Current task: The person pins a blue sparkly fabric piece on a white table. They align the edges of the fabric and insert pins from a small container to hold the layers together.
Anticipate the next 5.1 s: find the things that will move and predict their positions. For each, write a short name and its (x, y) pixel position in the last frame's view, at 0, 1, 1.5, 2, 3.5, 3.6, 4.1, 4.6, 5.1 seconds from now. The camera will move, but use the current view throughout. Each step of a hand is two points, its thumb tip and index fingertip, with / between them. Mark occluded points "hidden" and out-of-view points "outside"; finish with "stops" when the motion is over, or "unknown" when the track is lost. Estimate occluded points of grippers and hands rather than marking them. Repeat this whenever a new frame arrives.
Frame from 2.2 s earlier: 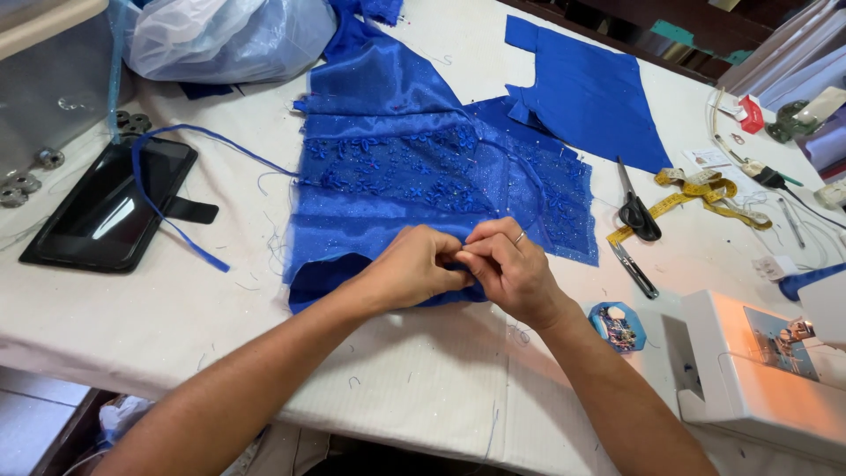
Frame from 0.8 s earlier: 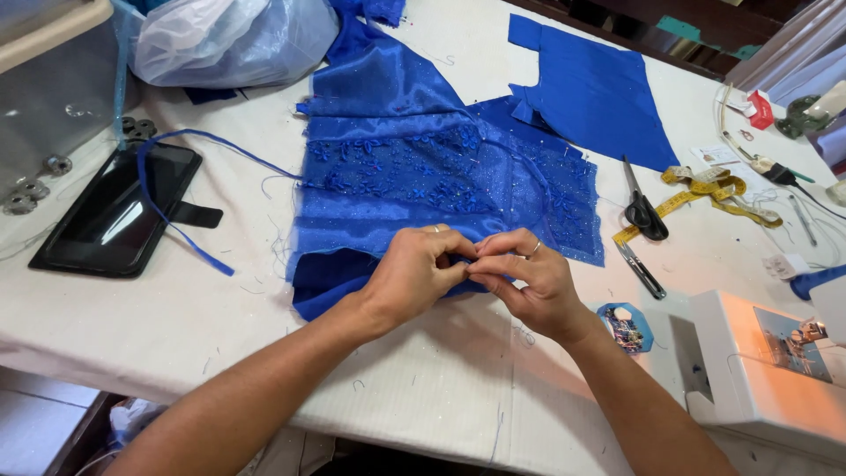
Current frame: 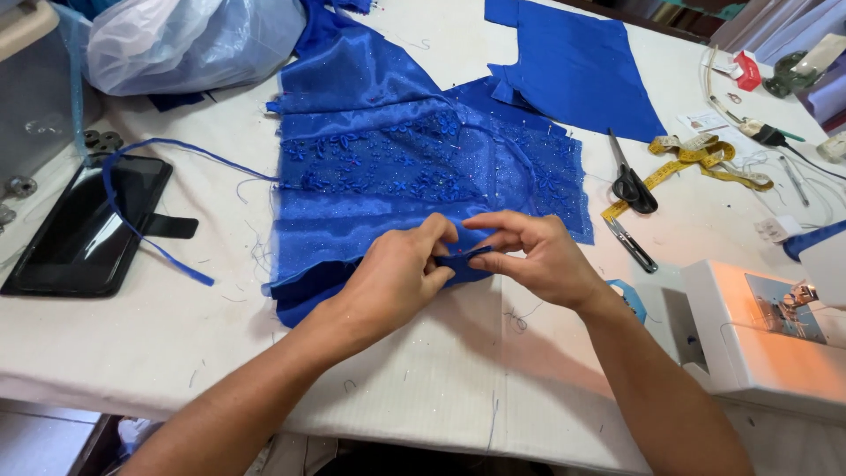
blue satin and lace bodice: (381, 178) (380, 175) (371, 174) (376, 172) (350, 220) (348, 221) stops
left hand: (443, 274)/(452, 240) (311, 283)/(320, 242) (296, 272)/(321, 255) (294, 265)/(301, 254) (260, 303)/(259, 301) (261, 303)/(260, 301) (269, 293)/(261, 292) (279, 286)/(262, 286) (276, 277)/(256, 273)
right hand: (475, 264)/(466, 224) (463, 248)/(458, 241) (462, 240)/(461, 239) (456, 245)/(454, 233) (396, 308)/(435, 277) (401, 313)/(429, 282) (419, 304)/(417, 295) stops

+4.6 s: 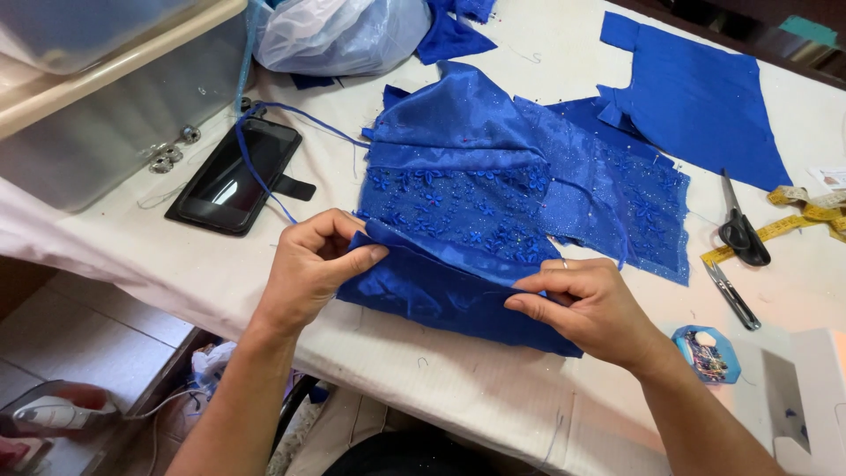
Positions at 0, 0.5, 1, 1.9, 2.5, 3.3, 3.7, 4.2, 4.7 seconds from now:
blue satin and lace bodice: (456, 212) (457, 212) (459, 212) (471, 209) (485, 209) (491, 212) (501, 212) (485, 205) (472, 203)
left hand: (389, 255)/(374, 252) (389, 246)/(372, 239) (384, 237)/(366, 205) (415, 257)/(462, 248) (454, 292)/(477, 291) (486, 284)/(508, 295) (484, 306)/(487, 303) (489, 297)/(492, 296) (506, 280)/(499, 282)
right hand: (511, 300)/(506, 293) (514, 297)/(508, 291) (514, 295)/(508, 289) (510, 309)/(505, 305) (513, 334)/(515, 310) (515, 323)/(520, 311) (536, 329)/(538, 311) (730, 368)/(712, 358) (739, 312)/(736, 311)

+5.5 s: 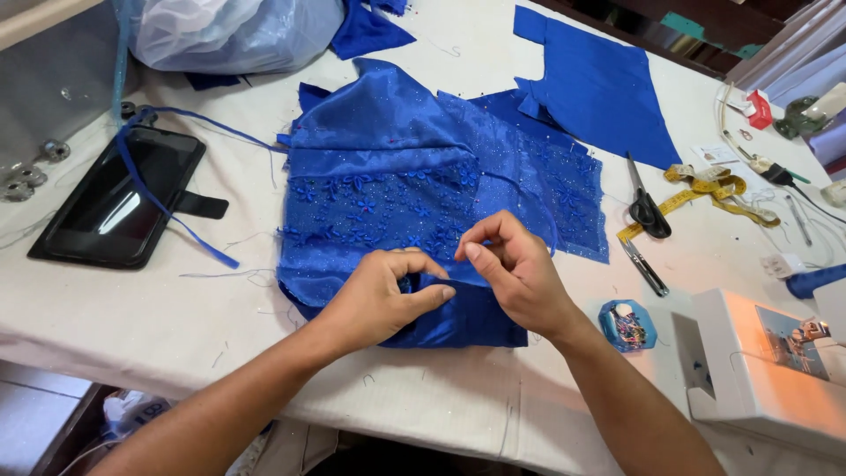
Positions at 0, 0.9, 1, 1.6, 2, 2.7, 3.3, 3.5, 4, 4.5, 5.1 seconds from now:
blue satin and lace bodice: (386, 214) (386, 210) (386, 210) (388, 210) (392, 210) (402, 209) (402, 212) (402, 211) (403, 210) (402, 209) (391, 215)
pink-headed sewing pin: (459, 257) (457, 267) (457, 267) (452, 279) (450, 278) (442, 279) stops
green-headed sewing pin: hidden hidden hidden hidden hidden hidden (612, 347) (567, 361) (589, 344) (578, 350) (562, 359)
teal-headed sewing pin: hidden hidden hidden hidden hidden hidden (607, 351) (565, 369) (571, 362) (571, 362) hidden
left hand: (447, 291)/(452, 284) (444, 285)/(451, 278) (444, 284)/(451, 277) (446, 287)/(450, 280) (447, 289)/(452, 282) (424, 289)/(426, 284) (429, 289)/(428, 287) (431, 291)/(431, 289) (431, 290)/(431, 286) (431, 289)/(431, 285) (432, 291)/(435, 278)
right hand: (472, 241)/(464, 243) (461, 250)/(457, 253) (461, 248)/(457, 248) (457, 281)/(463, 287) (453, 283)/(460, 278) (651, 332)/(647, 341) (620, 346)/(609, 351) (575, 364)/(562, 366) (608, 362)/(591, 341) (599, 394)/(580, 393) (576, 369)/(570, 353)

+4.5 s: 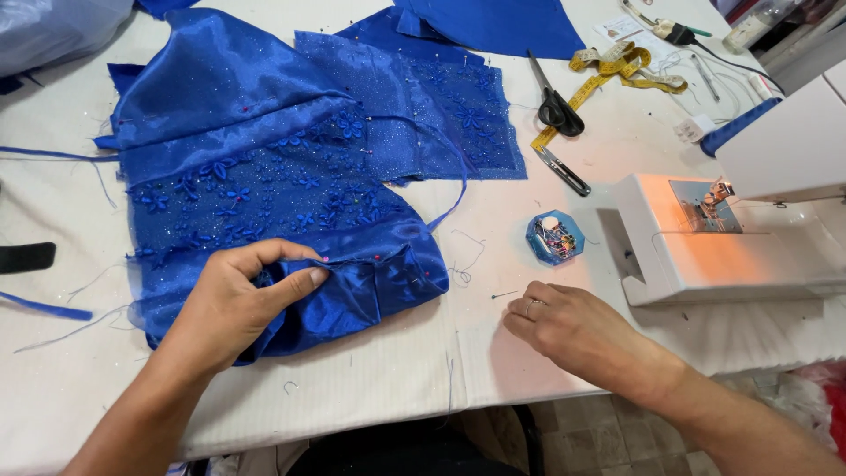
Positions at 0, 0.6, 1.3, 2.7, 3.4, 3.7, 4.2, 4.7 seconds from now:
blue satin and lace bodice: (255, 194) (238, 206) (210, 217) (206, 221) (221, 217) (214, 218) (212, 220) (205, 220)
green-headed sewing pin: (507, 281) (493, 296) (337, 237) (342, 268) (332, 276) (326, 276) (320, 273) (321, 293)
left hand: (321, 274)/(324, 268) (317, 278)/(319, 261) (293, 316)/(296, 287) (282, 318)/(300, 297) (283, 319)/(300, 297) (283, 318)/(303, 296) (280, 324)/(305, 309) (284, 316)/(302, 298)
right hand: (535, 318)/(517, 322) (501, 305)/(492, 291) (311, 238)/(313, 233) (317, 258)/(324, 246) (307, 289)/(312, 274) (300, 288)/(304, 274) (298, 282)/(292, 271) (290, 312)/(287, 298)

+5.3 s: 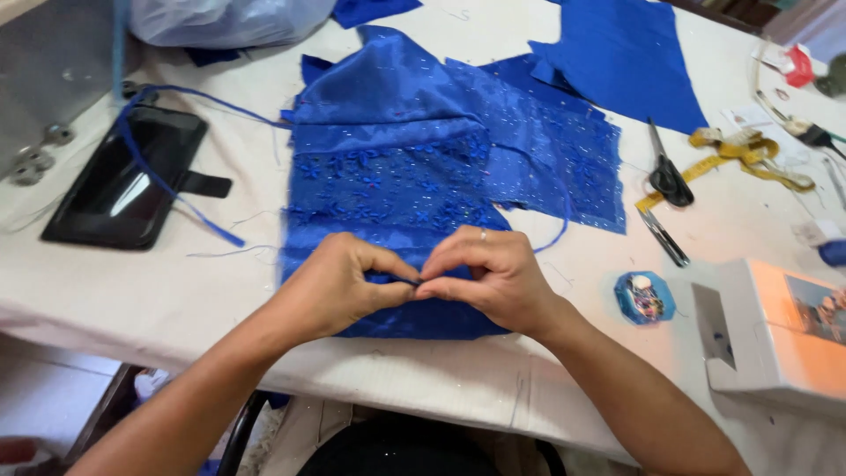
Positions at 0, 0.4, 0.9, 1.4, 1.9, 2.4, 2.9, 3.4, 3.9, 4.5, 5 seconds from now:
blue satin and lace bodice: (390, 189) (400, 193) (396, 191) (393, 188) (382, 194) (370, 200) stops
teal-headed sewing pin: hidden (565, 341) (565, 341) (559, 334) (438, 313) (389, 232) (383, 251) (388, 259) (388, 270) (373, 274) (373, 267)
left hand: (408, 292)/(422, 282) (397, 285)/(402, 280) (385, 293)/(391, 275) (371, 293)/(376, 274) (375, 285)/(377, 269) (374, 297)/(375, 281) (361, 302)/(368, 274) (370, 296)/(369, 279) (370, 293)/(374, 276) (369, 288)/(376, 277) (363, 297)/(372, 273)
right hand: (415, 290)/(421, 277) (587, 298)/(580, 299) (591, 335)/(589, 331) (573, 336)/(567, 332) (426, 327)/(414, 321) (372, 239)/(374, 236) (379, 242)/(373, 244) (378, 246)/(374, 245) (377, 249)/(370, 247) (369, 276)/(362, 268) (379, 266)/(369, 260)

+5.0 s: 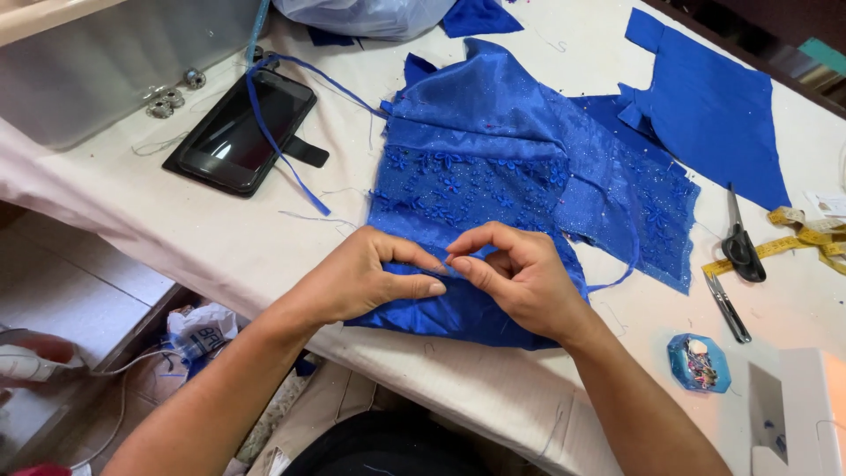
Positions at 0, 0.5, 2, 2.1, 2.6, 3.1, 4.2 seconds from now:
small sewing pin: hidden hidden hidden hidden (702, 353) (718, 344) (435, 217)
left hand: (437, 288)/(449, 268) (414, 279)/(419, 234) (370, 271)/(375, 249) (378, 256)/(373, 246) (393, 254)/(388, 250) (409, 258)/(401, 253) (419, 265)/(415, 249)
right hand: (461, 263)/(453, 255) (460, 296)/(454, 283) (711, 367)/(700, 368) (714, 369)/(703, 371) (714, 366)/(708, 367) (724, 350)/(718, 337) (444, 216)/(442, 215)

